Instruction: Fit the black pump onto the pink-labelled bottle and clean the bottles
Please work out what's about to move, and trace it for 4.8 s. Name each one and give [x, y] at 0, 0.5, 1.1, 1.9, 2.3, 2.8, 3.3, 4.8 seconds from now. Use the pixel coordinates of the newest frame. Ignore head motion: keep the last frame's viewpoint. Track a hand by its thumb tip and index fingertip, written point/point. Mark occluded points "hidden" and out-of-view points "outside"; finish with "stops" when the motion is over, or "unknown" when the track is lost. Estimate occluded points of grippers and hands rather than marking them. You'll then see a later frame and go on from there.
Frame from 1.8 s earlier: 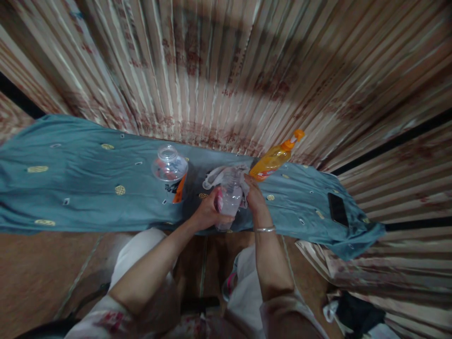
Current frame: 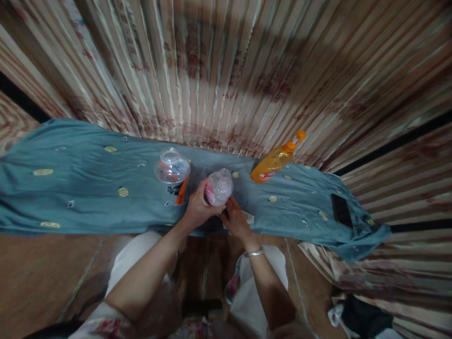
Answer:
pink-labelled clear bottle: [218, 188] [218, 196] [216, 194] [218, 196] [218, 196] [222, 195] [228, 196] [228, 198]
black pump top: hidden [211, 177] [210, 176] [211, 177] [214, 176] [237, 175] [240, 184] [238, 187]
white wiping cloth: [240, 218] [230, 222] stops
left hand: [223, 206]/[212, 182] [221, 213]/[212, 188] [219, 211]/[211, 184] [220, 213]/[213, 186] [220, 213]/[213, 187] [224, 211]/[218, 185] [226, 212]/[224, 187] [227, 213]/[225, 188]
right hand: [220, 213]/[220, 198] [222, 189]/[222, 178] [206, 182]/[208, 175] [206, 181]/[208, 175] [206, 177]/[208, 172] [231, 180]/[232, 174] [242, 191]/[232, 184] [237, 193]/[239, 186]

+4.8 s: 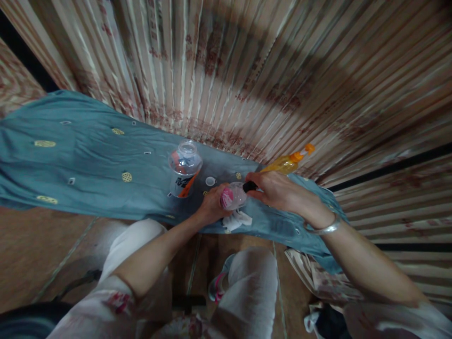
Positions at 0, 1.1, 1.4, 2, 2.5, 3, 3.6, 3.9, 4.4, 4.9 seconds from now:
pink-labelled clear bottle: [232, 197] [232, 197] [232, 196] [232, 197] [232, 197] [232, 195] [234, 195] [239, 193] [259, 200] [276, 198]
black pump top: [249, 186] [248, 186] [249, 185] [250, 186] [248, 187] [247, 186] [249, 183] [252, 183] [279, 187] [294, 180]
left hand: [230, 211]/[231, 187] [230, 211]/[231, 187] [230, 211]/[231, 187] [230, 212]/[231, 188] [229, 212]/[231, 188] [230, 211]/[229, 186] [233, 210]/[229, 184] [236, 207]/[235, 185] [254, 218]/[252, 185] [269, 203]/[274, 186]
right hand: [246, 192]/[248, 186] [243, 194]/[243, 181] [243, 191]/[249, 186] [244, 192]/[248, 188] [242, 190]/[248, 189] [224, 204]/[240, 184] [237, 186]/[243, 175] [228, 200]/[251, 188] [259, 206]/[264, 196] [280, 202]/[279, 189]

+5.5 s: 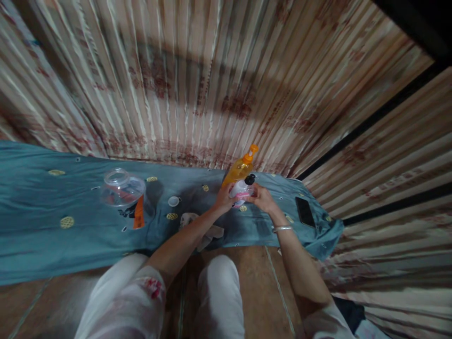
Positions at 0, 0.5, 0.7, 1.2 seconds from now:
left hand: [240, 199]/[239, 187] [237, 198]/[236, 187] [237, 201]/[233, 185] [220, 224]/[211, 199]
right hand: [239, 198]/[244, 189] [239, 197]/[243, 189] [238, 197]/[242, 188] [236, 215]/[243, 206]

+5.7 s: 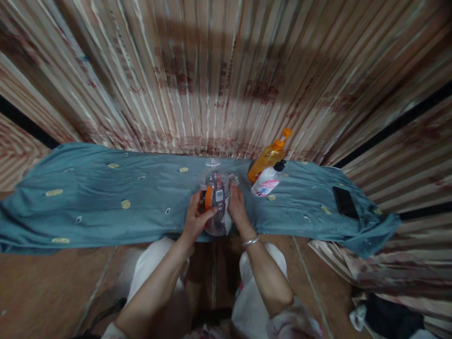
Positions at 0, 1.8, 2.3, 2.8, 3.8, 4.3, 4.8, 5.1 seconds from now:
white wiping cloth: [230, 201] hidden [225, 219] stops
clear bottle with orange and black label: [214, 198] [195, 194] [177, 189] [179, 189] [183, 190] [186, 190] [195, 190] [198, 191]
white bottle cap: hidden hidden [202, 190] [202, 190] [181, 161] [181, 169] [195, 174] [200, 175]
left hand: [216, 207]/[206, 193] [210, 199]/[198, 185] [193, 198]/[175, 186] unknown

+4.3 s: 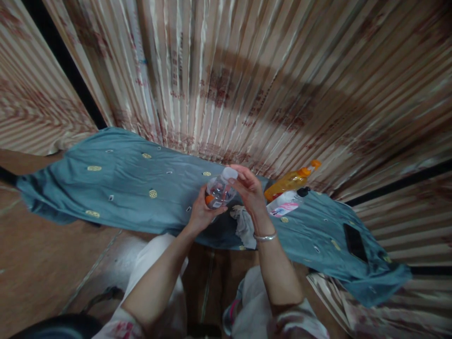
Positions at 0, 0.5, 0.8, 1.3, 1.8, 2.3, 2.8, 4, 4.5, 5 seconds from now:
clear bottle with orange and black label: [218, 193] [224, 194] [226, 196] stops
white bottle cap: [230, 174] [237, 181] [240, 183] [245, 185] [244, 185] [245, 185] [246, 184] [243, 182] stops
right hand: [227, 180]/[230, 170] [241, 189]/[230, 177] [240, 187]/[238, 182] [246, 192]/[240, 183] [241, 190]/[246, 185] [244, 196]/[241, 180] [240, 192]/[247, 184] [240, 192]/[241, 177] [238, 187]/[245, 185] [237, 187]/[239, 180]

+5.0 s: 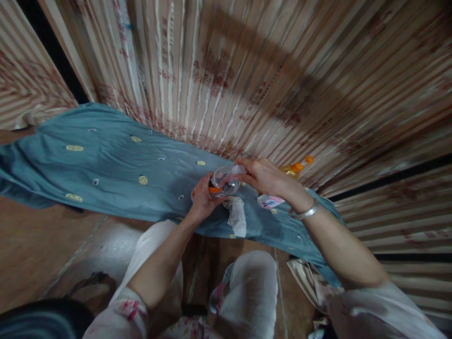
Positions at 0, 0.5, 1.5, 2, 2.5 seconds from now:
clear bottle with orange and black label: [222, 184] [219, 177] [215, 176] [215, 173] [217, 168]
white bottle cap: [239, 171] [230, 157] [226, 162] [224, 158] [228, 147]
right hand: [233, 177]/[235, 170] [225, 163]/[231, 158] [222, 165]/[225, 158] [219, 164]/[224, 157] [221, 151]/[228, 145]

